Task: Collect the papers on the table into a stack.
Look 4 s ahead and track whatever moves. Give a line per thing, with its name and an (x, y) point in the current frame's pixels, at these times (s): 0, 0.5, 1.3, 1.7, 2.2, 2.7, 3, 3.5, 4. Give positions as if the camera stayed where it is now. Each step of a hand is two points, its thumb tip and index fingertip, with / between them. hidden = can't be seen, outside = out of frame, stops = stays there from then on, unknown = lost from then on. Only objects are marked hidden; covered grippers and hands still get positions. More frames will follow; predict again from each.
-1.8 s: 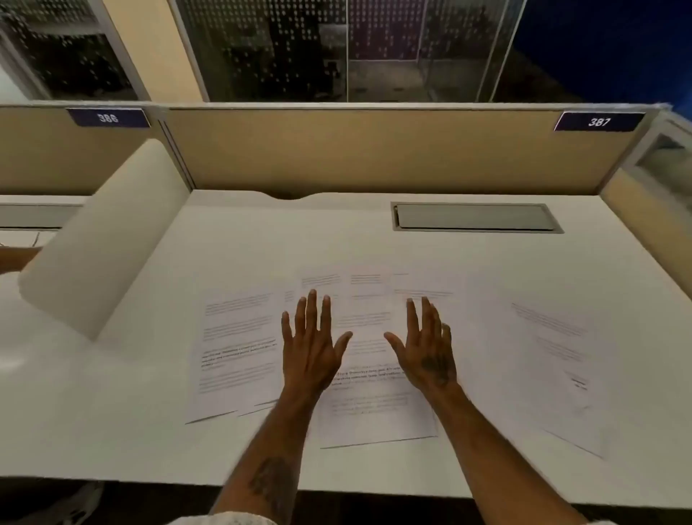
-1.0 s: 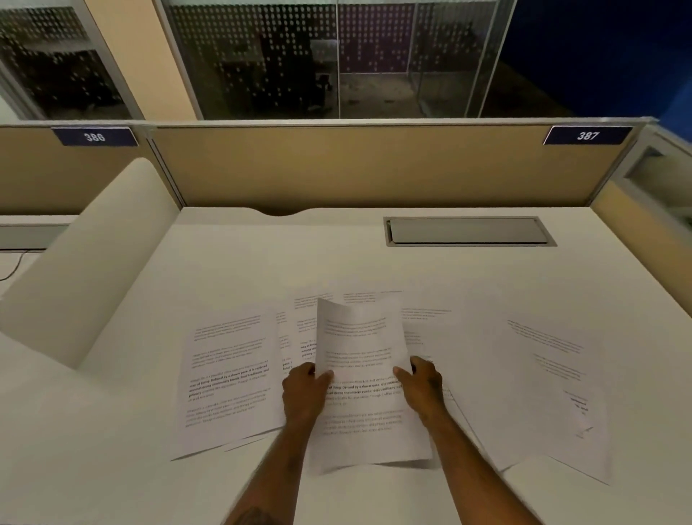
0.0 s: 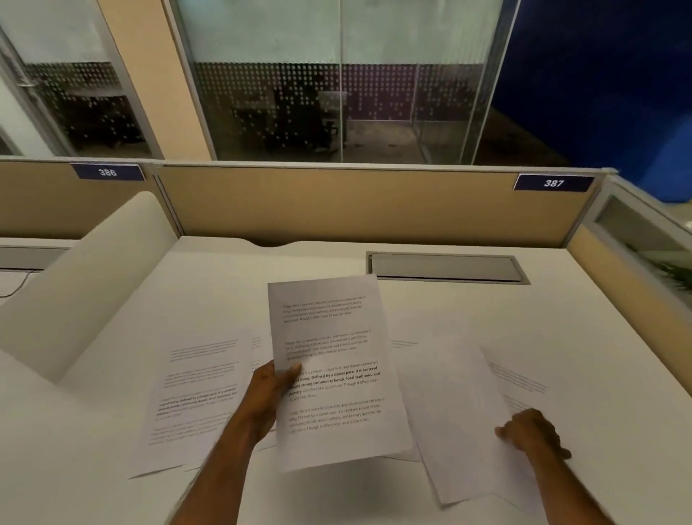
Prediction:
printed paper sheet / paper stack: (335, 369) (330, 353) (297, 348) (314, 393) (350, 388) (328, 384) (288, 384) (239, 378) (246, 375)
white paper sheet: (463, 417) (377, 287) (290, 343) (314, 386) (352, 383) hidden hidden hidden hidden
printed paper sheet: (524, 406) (524, 406) (524, 406) (524, 406) (524, 406) (510, 424) (526, 424) (424, 358) (385, 392)
left hand: (301, 367)/(306, 359) (300, 343)/(306, 334) (269, 339)/(280, 328) (276, 377)/(279, 353) (313, 376)/(316, 370) (293, 376)/(298, 370) (257, 379)/(262, 368) (209, 370)/(218, 361) (215, 371)/(222, 360)
right hand: (498, 438)/(527, 431) (373, 331)/(378, 314) (356, 318)/(374, 315) (351, 370)/(349, 359) (387, 380)/(388, 377) (507, 445)/(571, 448) (541, 437)/(558, 455) (452, 379)/(453, 375) (408, 402)/(441, 389)

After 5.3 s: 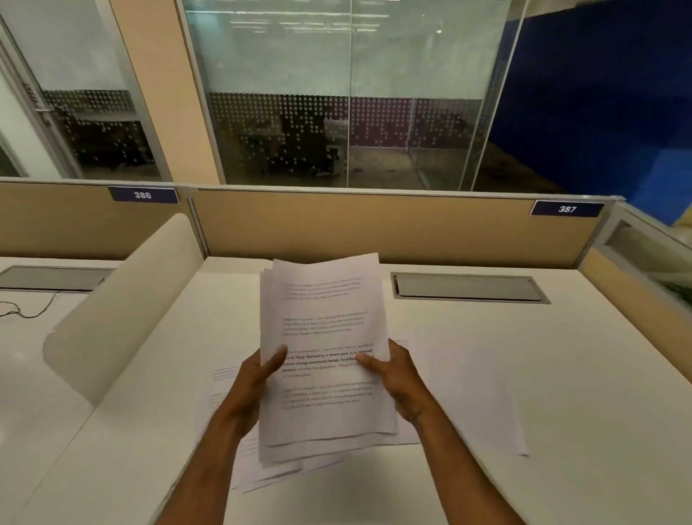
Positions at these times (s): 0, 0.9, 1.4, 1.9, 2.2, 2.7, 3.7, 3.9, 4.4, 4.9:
printed paper sheet / paper stack: (325, 355) (281, 363) (260, 362) (251, 364) (260, 364) (267, 362) (272, 332) (311, 315) (278, 330) (156, 377)
white paper sheet: (476, 395) (478, 383) (420, 369) (397, 385) (397, 391) (396, 397) (357, 296) (322, 305) hidden hidden
printed paper sheet: (402, 395) (402, 395) (402, 395) (402, 398) (402, 400) (401, 403) (363, 324) hidden hidden hidden
printed paper sheet: (335, 374) (335, 374) (335, 374) (335, 374) (335, 374) (335, 374) (335, 374) (335, 374) (335, 374) (346, 386)
left hand: (285, 344)/(295, 341) (251, 371)/(253, 360) (226, 369)/(230, 359) (220, 370)/(225, 360) (228, 369)/(233, 359) (236, 367)/(239, 357) (269, 333)/(269, 324) (274, 323)/(274, 313) (247, 339)/(244, 329) (119, 392)/(122, 380)
right hand: (356, 356)/(357, 341) (504, 405)/(518, 401) (376, 415)/(378, 401) (396, 379)/(415, 381) (411, 412)/(451, 405) (420, 411)/(433, 408) (396, 309)/(391, 303) (359, 312)/(358, 304) (321, 319)/(323, 312) (364, 395)/(388, 382)

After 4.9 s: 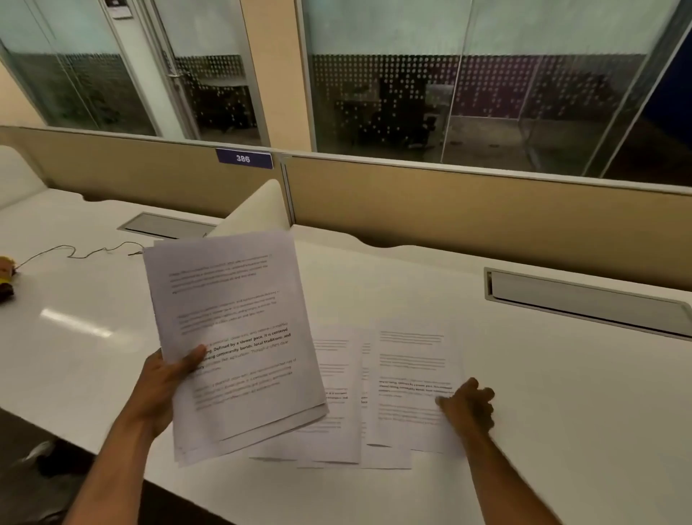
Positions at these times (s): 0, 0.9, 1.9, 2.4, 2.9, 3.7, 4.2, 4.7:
printed paper sheet / paper stack: (236, 342) (173, 350) (211, 333) (239, 316) (235, 334) (250, 318) (295, 303) (380, 331)
printed paper sheet: (416, 388) (328, 398) (362, 310) (277, 303) hidden hidden hidden hidden
printed paper sheet: (319, 395) (319, 395) (393, 321) hidden hidden hidden hidden hidden
printed paper sheet: (368, 417) (368, 417) (368, 417) (368, 417) (368, 417) (358, 386) (380, 305) (482, 344)
left hand: (204, 351)/(208, 339) (137, 360)/(145, 348) (174, 337)/(185, 326) (196, 322)/(210, 316) (206, 347)/(211, 329) (218, 330)/(222, 313) (266, 311)/(273, 296) (372, 333)/(373, 315)
right hand: (436, 403)/(466, 395) (333, 395)/(355, 392) (319, 285)/(332, 268) (281, 310)/(288, 305) (285, 321)/(303, 306) (384, 381)/(395, 375) (425, 290)/(427, 265) (510, 336)/(504, 307)

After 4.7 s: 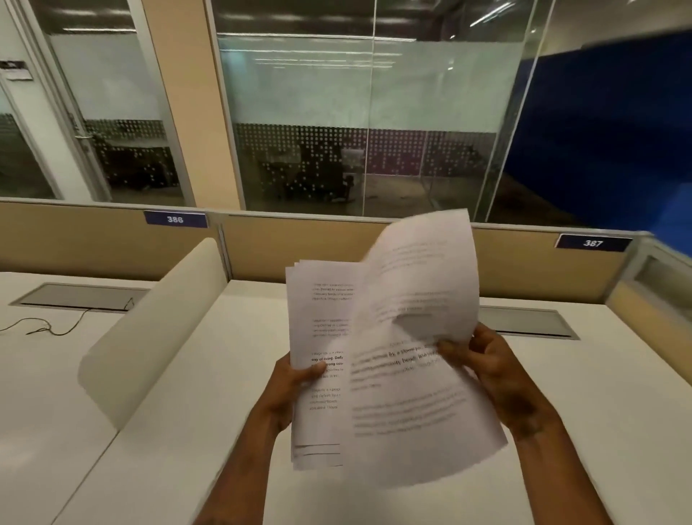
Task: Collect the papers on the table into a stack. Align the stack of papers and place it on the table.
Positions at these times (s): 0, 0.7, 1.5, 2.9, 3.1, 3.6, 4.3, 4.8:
printed paper sheet / paper stack: (335, 366) (464, 373) (489, 399) (468, 383) (462, 364) (490, 404) (485, 413) (498, 375)
printed paper sheet: (419, 352) (539, 371) hidden hidden hidden hidden hidden hidden
left hand: (329, 369)/(327, 353) (412, 346)/(427, 353) (453, 364)/(441, 358) (438, 374)/(437, 372) (431, 363)/(421, 357) (426, 372)/(421, 363) (432, 415)/(428, 415) (437, 345)/(388, 331)
right hand: (438, 345)/(431, 324) (498, 373)/(505, 356) (538, 365)/(517, 359) (524, 397)/(510, 388) (539, 398)/(521, 380) (551, 383)/(530, 370) (536, 413)/(529, 403) (544, 388)/(534, 386)

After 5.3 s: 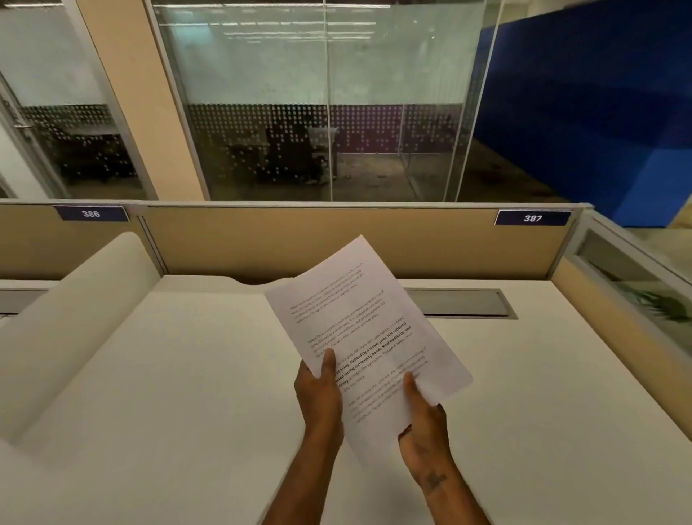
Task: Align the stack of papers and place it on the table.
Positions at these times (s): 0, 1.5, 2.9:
printed paper sheet / paper stack: (368, 341) (321, 316) (316, 317)
left hand: (327, 350)/(322, 343) (289, 301)/(292, 298) (289, 299)/(276, 299)
right hand: (402, 375)/(400, 362) (360, 313)/(361, 305) (352, 311)/(355, 317)

